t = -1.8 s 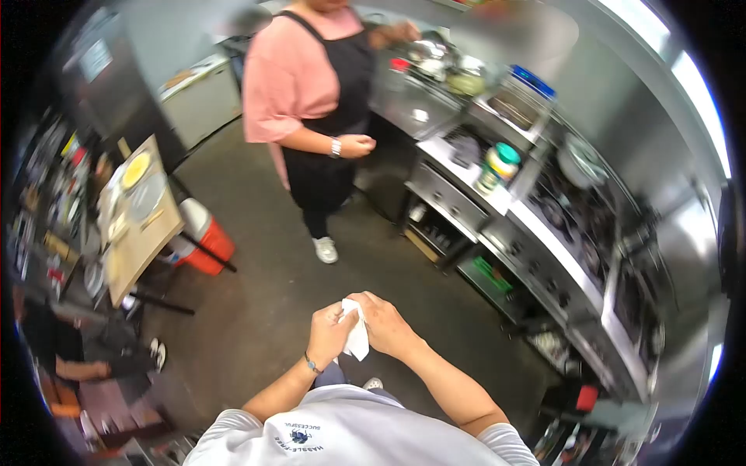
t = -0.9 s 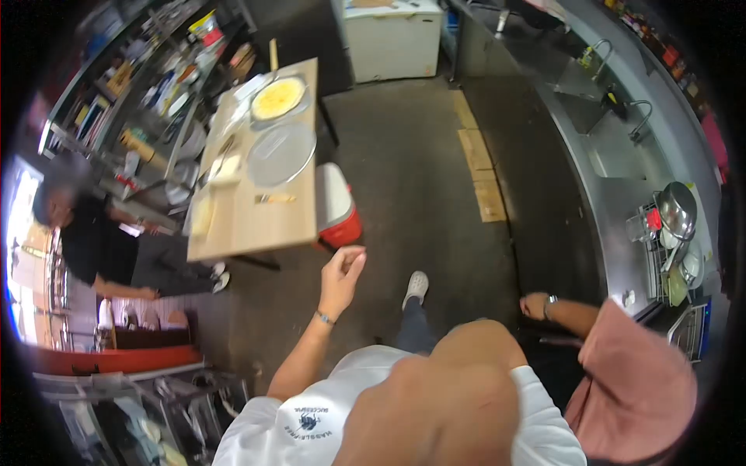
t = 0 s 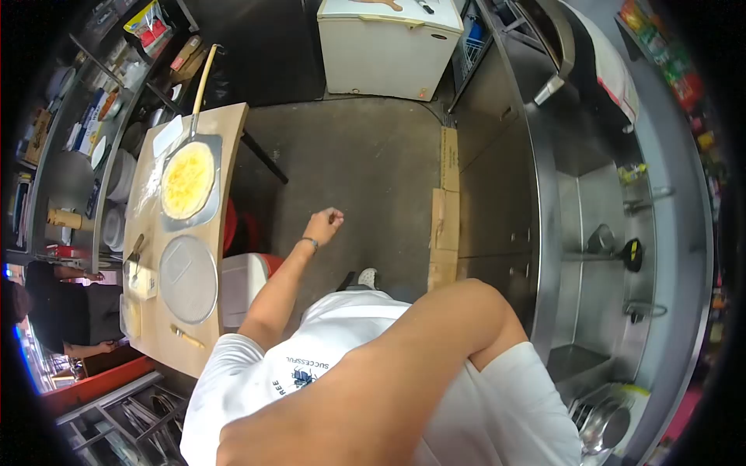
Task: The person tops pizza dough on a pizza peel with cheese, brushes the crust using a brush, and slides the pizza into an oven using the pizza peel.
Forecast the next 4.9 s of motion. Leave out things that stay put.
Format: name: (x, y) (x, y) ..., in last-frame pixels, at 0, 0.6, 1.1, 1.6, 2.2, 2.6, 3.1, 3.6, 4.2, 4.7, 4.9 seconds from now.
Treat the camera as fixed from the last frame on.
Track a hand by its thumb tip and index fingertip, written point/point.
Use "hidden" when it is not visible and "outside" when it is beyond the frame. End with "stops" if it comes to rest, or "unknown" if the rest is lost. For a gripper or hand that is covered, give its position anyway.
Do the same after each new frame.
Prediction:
white paper towel: hidden hidden outside (153, 47) (136, 63) stops
cheese pizza: (188, 179) (188, 179) (188, 179) (188, 179) (188, 179) (188, 179) (193, 188) (192, 190) stops
left hand: (341, 219)/(339, 216) (336, 90)/(334, 91) (266, 76)/(265, 79) (176, 112)/(173, 115) (151, 119)/(145, 125) (187, 162)/(185, 171) (198, 204)/(208, 210) (188, 210)/(198, 213) (189, 210)/(201, 213) (190, 213)/(203, 216) (186, 221)/(198, 223)
right hand: outside outside outside (157, 49)/(155, 52) (198, 97)/(193, 100) (197, 104)/(198, 107) (164, 184)/(163, 189) (167, 187)/(170, 191) (162, 192)/(165, 198) (159, 211)/(165, 208) (162, 218)/(165, 218)

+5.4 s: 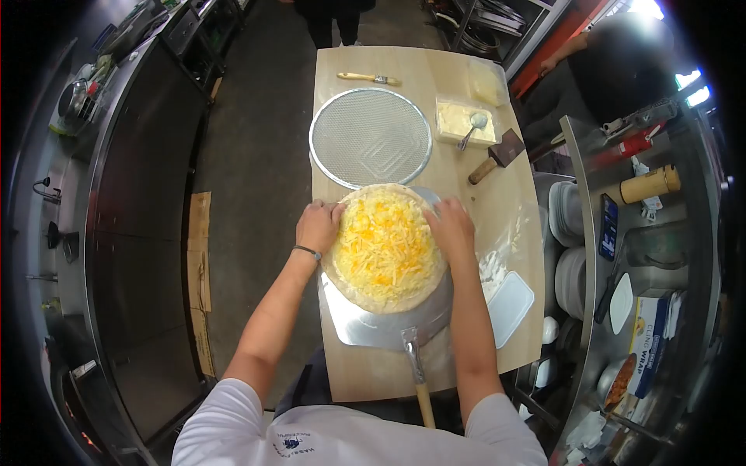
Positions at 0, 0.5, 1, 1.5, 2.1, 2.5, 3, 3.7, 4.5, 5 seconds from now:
cheese pizza: (384, 248) (383, 239) (374, 263) (205, 326) (101, 424) (85, 424) (81, 419) (76, 413) stops
metal pizza peel with wooden handle: (414, 360) (408, 346) (415, 365) (349, 408) (149, 437) (102, 451) hidden (262, 422) (260, 421) (268, 397)
left hand: (339, 205)/(334, 206) (320, 223)/(319, 220) (322, 252)/(319, 245) (127, 369)/(135, 356) outside outside/(256, 465) (258, 464)/(261, 461) (281, 438)/(270, 435) (251, 448)/(242, 446) outside
right hand: (427, 219)/(434, 214) (414, 425)/(418, 419) (427, 428)/(433, 423) outside outside outside outside (284, 440)/(284, 438) (277, 428)/(275, 428) (273, 411)/(270, 411)

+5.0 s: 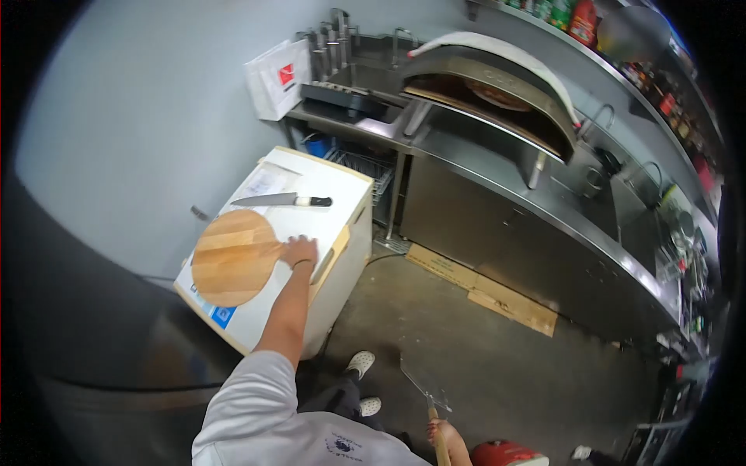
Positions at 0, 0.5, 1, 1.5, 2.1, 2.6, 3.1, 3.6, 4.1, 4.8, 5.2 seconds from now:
metal pizza peel with wooden handle: (430, 403) (434, 412) (423, 431) (413, 445) (433, 449) (429, 404) (409, 371) (394, 360) (397, 361) (402, 354) (396, 355)
round wooden serving board: (237, 256) (238, 254) (374, 286) outside outside stops
left hand: (315, 240)/(303, 240) (262, 301)/(259, 306) (338, 343)/(334, 328) outside outside (346, 287)/(350, 278) (342, 277)/(346, 264) (344, 278)/(348, 262) (345, 280)/(343, 277) stops
right hand: (430, 421)/(434, 423) (421, 428)/(424, 435) (398, 439)/(396, 443) (386, 451)/(382, 455) (414, 456)/(412, 461) (413, 428)/(418, 433) (400, 411)/(402, 411) (385, 394)/(386, 396) (386, 391)/(387, 392) (393, 400)/(395, 403) (384, 400)/(384, 405)

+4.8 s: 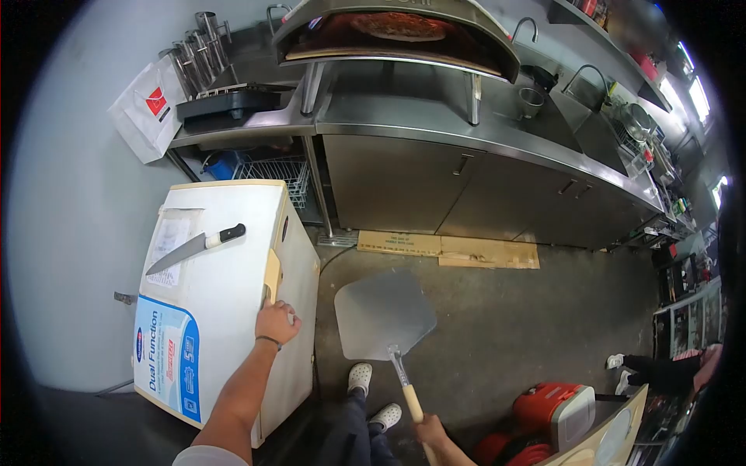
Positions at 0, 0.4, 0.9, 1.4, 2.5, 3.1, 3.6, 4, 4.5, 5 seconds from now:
metal pizza peel with wooden handle: (400, 367) (394, 373) (390, 373) (390, 372) (411, 336) (409, 327) (393, 353) (390, 378) (410, 354) (410, 334)
right hand: (415, 421)/(418, 422) (405, 426)/(407, 431) (398, 423)/(401, 426) (397, 422)/(399, 422) (418, 415)/(420, 413) (415, 413)/(414, 408) (396, 418)/(400, 416) (390, 429)/(393, 429) (411, 420)/(415, 421) (412, 411)/(416, 411)

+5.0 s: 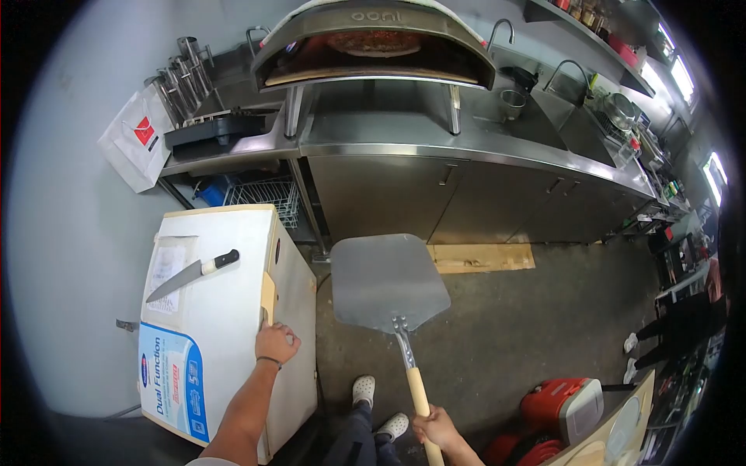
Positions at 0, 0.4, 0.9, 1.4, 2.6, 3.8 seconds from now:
metal pizza peel with wooden handle: (404, 346) (416, 344) (426, 227) (435, 159) (394, 115) (370, 92)
right hand: (412, 420)/(416, 420) (429, 430)/(431, 427) (427, 355)/(434, 358) (471, 281)/(450, 274) (424, 202)/(414, 205) (370, 154)/(374, 154)

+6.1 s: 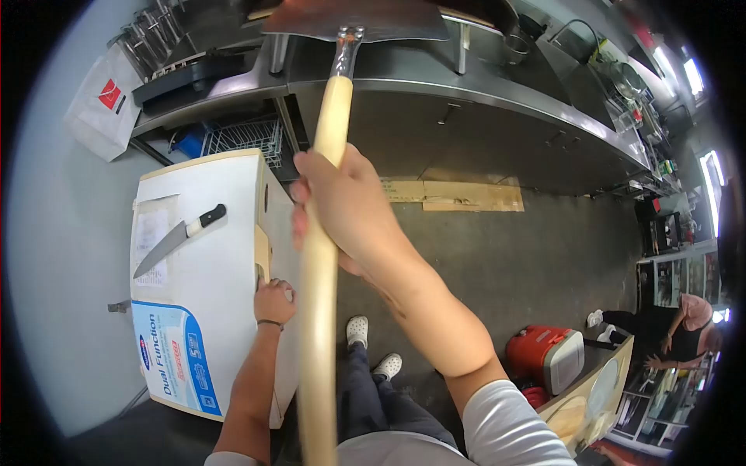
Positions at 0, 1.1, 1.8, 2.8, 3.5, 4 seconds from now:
metal pizza peel with wooden handle: (345, 58) (380, 33) (379, 46) (410, 300) (390, 352) (394, 339)
right hand: (302, 156)/(308, 163) (340, 122)/(349, 123) (364, 131)/(366, 149) (427, 381)/(428, 379) (399, 385)/(402, 387) (401, 377)/(399, 375)

